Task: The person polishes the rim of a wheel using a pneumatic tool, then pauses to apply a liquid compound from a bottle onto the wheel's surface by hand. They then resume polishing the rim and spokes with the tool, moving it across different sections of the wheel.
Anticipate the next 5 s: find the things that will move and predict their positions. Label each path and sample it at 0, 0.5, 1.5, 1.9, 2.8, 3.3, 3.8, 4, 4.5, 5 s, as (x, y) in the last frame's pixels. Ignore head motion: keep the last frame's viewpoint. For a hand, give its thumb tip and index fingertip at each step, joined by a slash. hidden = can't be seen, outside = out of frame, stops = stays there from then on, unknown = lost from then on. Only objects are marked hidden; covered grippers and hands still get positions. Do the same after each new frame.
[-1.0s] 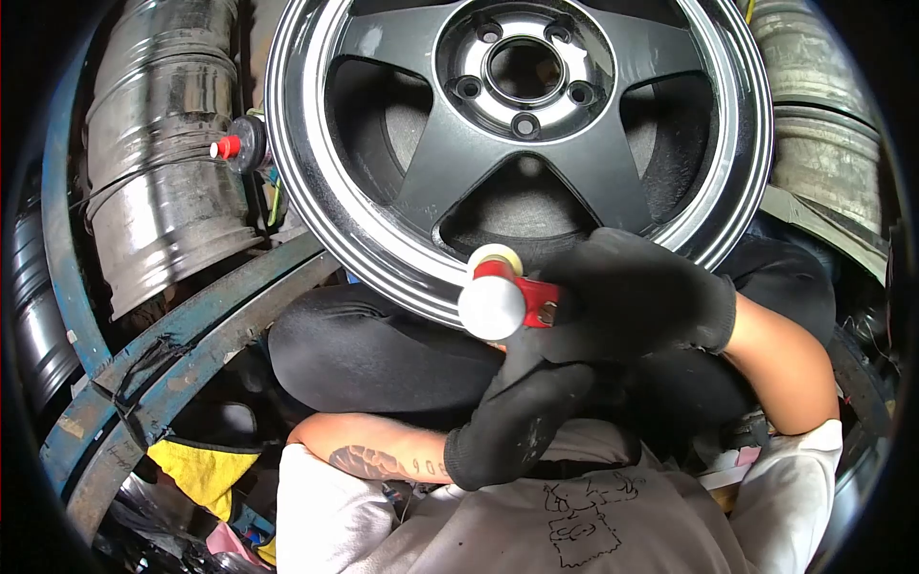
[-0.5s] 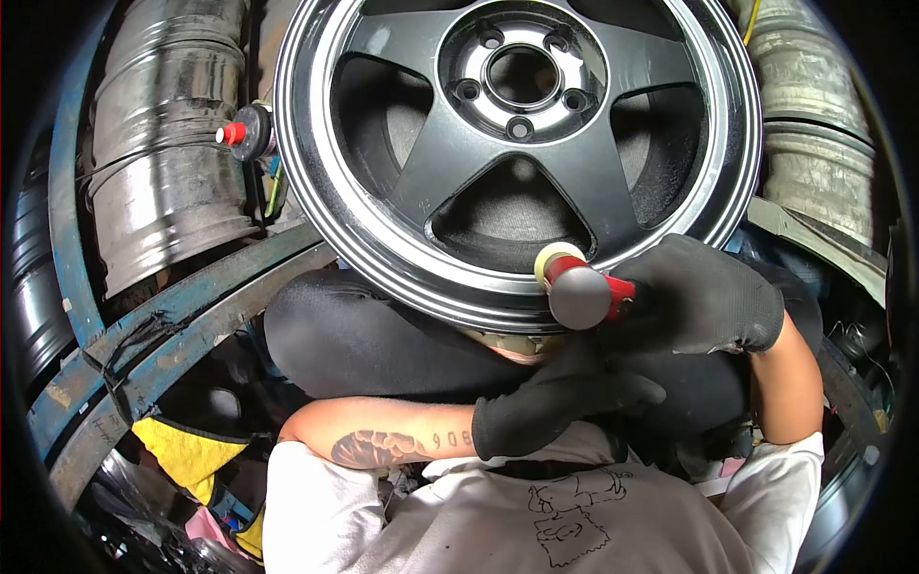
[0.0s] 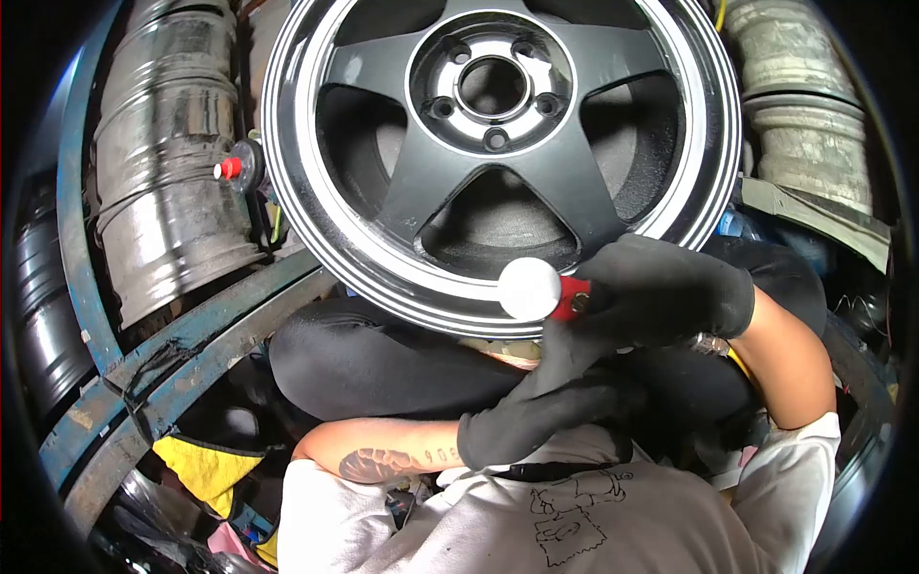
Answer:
red and silver pneumatic polisher: (544, 293) (482, 306) (448, 295) (493, 291) (469, 284) (463, 315) (441, 307) (435, 308) (495, 312) (427, 290)
left hand: (615, 399)/(642, 339) (585, 386)/(610, 352) (554, 375)/(583, 340) (576, 388)/(611, 351) (562, 372)/(591, 356) (547, 381)/(579, 364) (537, 367)/(570, 358) (534, 373)/(574, 367) (575, 402)/(607, 393) (561, 371)/(576, 337)
right hand: (576, 335)/(600, 328) (517, 342)/(527, 313) (501, 325)/(520, 305) (542, 328)/(564, 307) (506, 339)/(489, 297) (491, 353)/(509, 310) (463, 345)/(472, 305) (459, 345)/(468, 299) (520, 359)/(550, 316) (467, 325)/(483, 296)

